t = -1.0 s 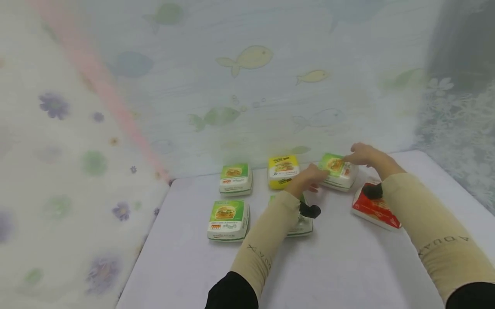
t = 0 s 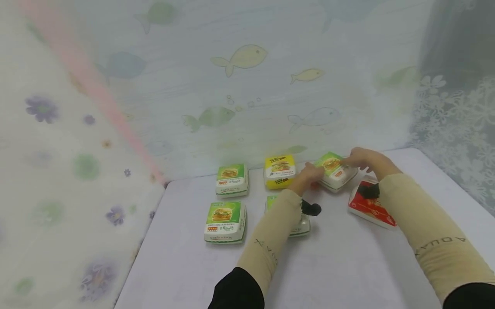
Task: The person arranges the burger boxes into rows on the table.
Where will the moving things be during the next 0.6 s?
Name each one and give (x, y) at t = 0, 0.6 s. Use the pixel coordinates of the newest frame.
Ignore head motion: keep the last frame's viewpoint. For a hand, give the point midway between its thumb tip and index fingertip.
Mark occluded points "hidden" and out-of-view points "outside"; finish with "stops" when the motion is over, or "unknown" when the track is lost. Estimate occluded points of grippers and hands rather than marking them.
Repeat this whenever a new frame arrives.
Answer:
left hand: (311, 167) (323, 179)

